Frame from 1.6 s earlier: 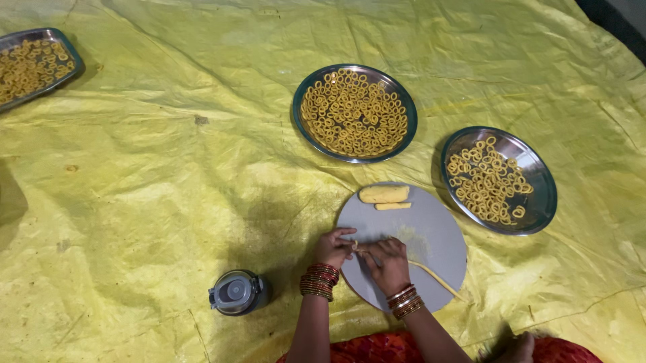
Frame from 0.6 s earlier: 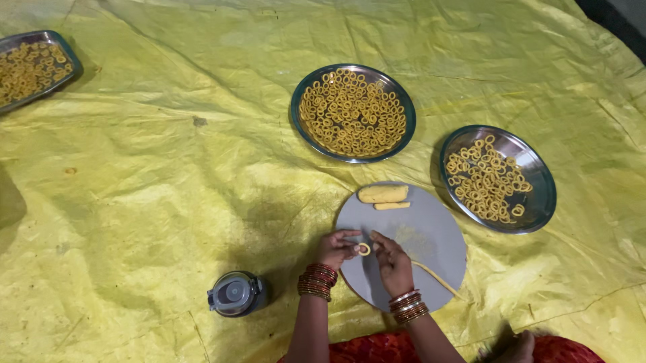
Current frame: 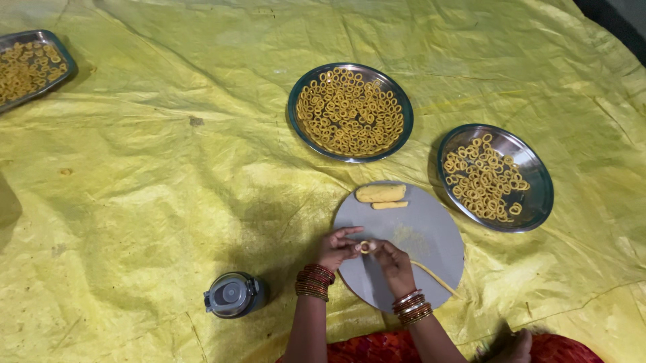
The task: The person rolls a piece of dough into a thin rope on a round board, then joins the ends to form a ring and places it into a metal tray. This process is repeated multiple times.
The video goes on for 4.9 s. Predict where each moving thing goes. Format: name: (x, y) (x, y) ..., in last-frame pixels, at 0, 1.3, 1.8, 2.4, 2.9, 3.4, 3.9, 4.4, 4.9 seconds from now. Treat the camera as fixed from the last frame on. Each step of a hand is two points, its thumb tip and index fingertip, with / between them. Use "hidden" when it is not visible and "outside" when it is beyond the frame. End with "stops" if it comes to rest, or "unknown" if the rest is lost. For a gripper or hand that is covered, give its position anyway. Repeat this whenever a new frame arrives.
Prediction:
thin yellow dough rope: (420, 264) (405, 244) (409, 247) (407, 254) (410, 254) (408, 253) (408, 253) (408, 253) (399, 256)
left hand: (359, 248)/(360, 230) (353, 251)/(351, 249) (356, 246)/(359, 242) (361, 248)/(363, 243) (362, 255)/(365, 249) (361, 253)/(362, 249) (358, 246)/(360, 234) (362, 252)/(366, 236) (357, 274)/(356, 264)
right hand: (378, 249)/(369, 241) (459, 261)/(461, 243) (380, 260)/(383, 241) (367, 263)/(367, 255) (369, 259)/(370, 254) (379, 256)/(377, 250) (382, 257)/(379, 240) (377, 257)/(370, 253) (478, 216)/(478, 206)

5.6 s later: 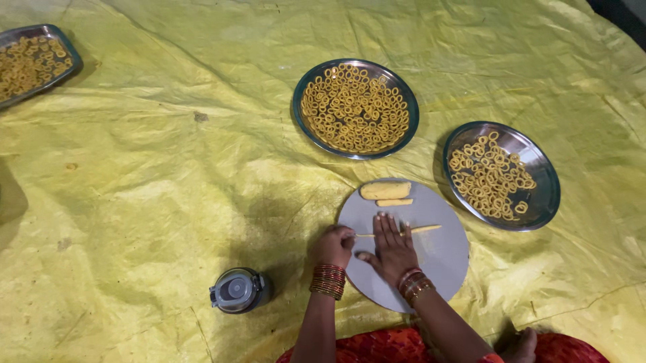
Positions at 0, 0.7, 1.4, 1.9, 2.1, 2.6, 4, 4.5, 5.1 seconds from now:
thin yellow dough rope: (400, 233) (403, 237) (402, 252) (401, 237) (401, 255) (398, 233) (392, 253) (389, 245) (397, 271)
left hand: (352, 238)/(353, 232) (347, 235)/(347, 231) (346, 236)/(346, 230) (346, 235)/(346, 229) (345, 233)/(346, 228) (346, 233)/(346, 228) (336, 226)/(338, 217) (337, 228)/(339, 219) (354, 262)/(351, 256)
right hand: (357, 256)/(378, 217) (358, 254)/(384, 221) (362, 288)/(385, 249) (351, 253)/(374, 217) (356, 287)/(377, 246) (348, 260)/(368, 221) (345, 277)/(353, 236) (340, 297)/(350, 253) (380, 270)/(380, 254)

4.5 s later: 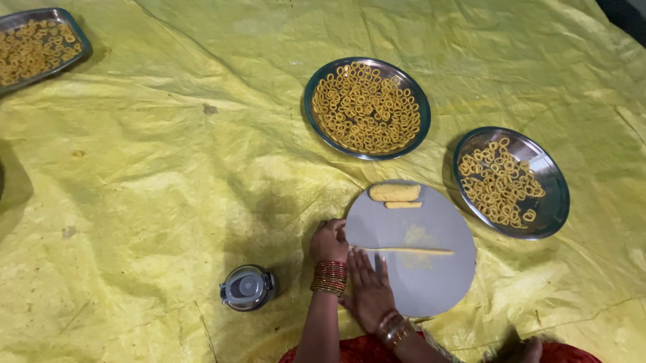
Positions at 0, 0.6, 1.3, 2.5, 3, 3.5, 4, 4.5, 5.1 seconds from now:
thin yellow dough rope: (403, 249) (418, 280) (440, 275) (416, 268) (435, 266) (435, 266) (435, 266) (426, 263) (421, 259)
small yellow dough ring: hidden hidden (373, 244) (377, 241) (367, 232) (382, 245) (422, 229) hidden hidden
left hand: (340, 230)/(343, 221) (356, 265)/(354, 259) (369, 244)/(375, 236) (374, 242)/(382, 229) (366, 234)/(364, 219) (376, 248)/(379, 231) (372, 244)/(370, 235) (363, 260)/(363, 256) (349, 238)/(352, 233)
right hand: (341, 299)/(353, 256) (382, 274)/(383, 258) (385, 259)/(381, 250) (389, 254)/(380, 246) (384, 260)/(379, 244) (392, 245)/(382, 241) (425, 238)/(431, 232) (404, 264)/(416, 241) (351, 280)/(374, 243)

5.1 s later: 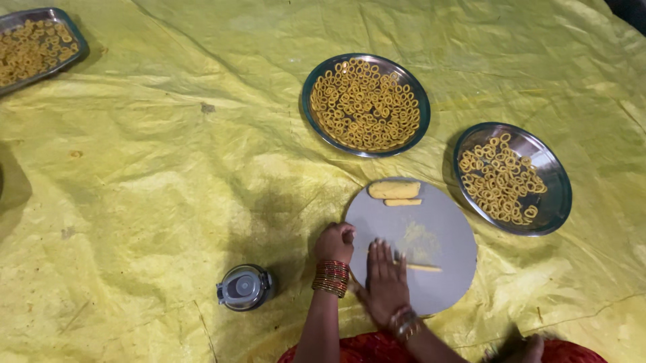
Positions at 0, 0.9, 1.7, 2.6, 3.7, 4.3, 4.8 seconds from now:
thin yellow dough rope: (404, 265) (393, 278) (393, 283) (418, 239) (423, 237) (417, 241) (412, 270)
right hand: (352, 278)/(375, 240) (347, 286)/(366, 245) (403, 293)/(412, 273) (363, 253)/(390, 219) (368, 241)/(396, 211) (371, 244)/(399, 216) (370, 301)/(392, 260)

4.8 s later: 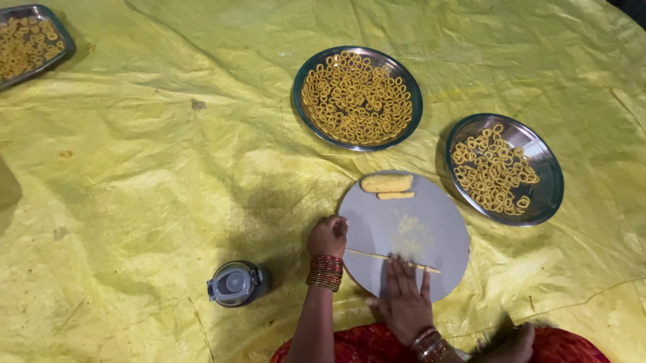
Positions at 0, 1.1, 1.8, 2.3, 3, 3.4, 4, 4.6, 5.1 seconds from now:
thin yellow dough rope: (391, 259) (397, 253) (396, 249) (397, 236) (389, 259) (389, 264) (391, 247) (380, 256) (387, 258)
left hand: (345, 222)/(343, 222) (344, 221)/(342, 221) (341, 219)/(339, 217) (341, 219)/(338, 217) (351, 255)/(349, 244) (362, 245)/(361, 241) (360, 249)/(362, 234) (365, 229)/(369, 227) (376, 240)/(379, 232)
right hand: (364, 293)/(385, 252) (348, 271)/(373, 232) (346, 284)/(364, 244) (342, 258)/(363, 222) (393, 273)/(399, 252) (379, 260)/(378, 251) (393, 249)/(391, 237) (381, 259)/(380, 251) (382, 254)/(378, 245)

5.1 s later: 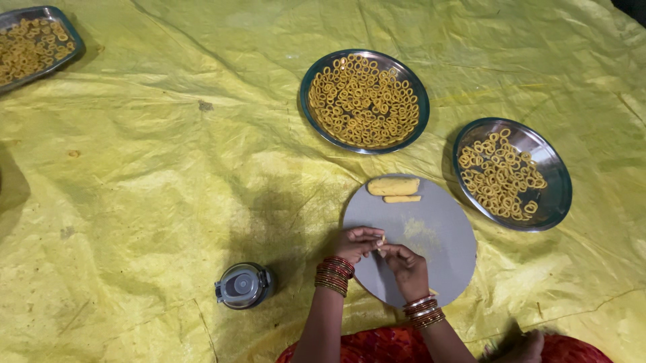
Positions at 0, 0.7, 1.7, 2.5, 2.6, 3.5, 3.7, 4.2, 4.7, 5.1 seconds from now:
thin yellow dough rope: (391, 260) (397, 265) hidden (402, 266) (404, 267) (404, 262) (406, 250) (404, 264) (406, 238) (401, 257)
left hand: (381, 242)/(383, 234) (383, 239)/(386, 233) (378, 244)/(383, 230) (379, 247)/(383, 249) (374, 250)/(381, 250) (368, 235)/(368, 227) (370, 235)/(368, 228) (363, 231)/(364, 226) stops
right hand: (386, 256)/(382, 247) (392, 249)/(392, 242) (398, 249)/(392, 243) (422, 289)/(420, 275) (424, 278)/(421, 268) (372, 293)/(401, 255) (376, 264)/(404, 231) (374, 303)/(399, 263) (388, 238)/(420, 211) (380, 278)/(407, 245)

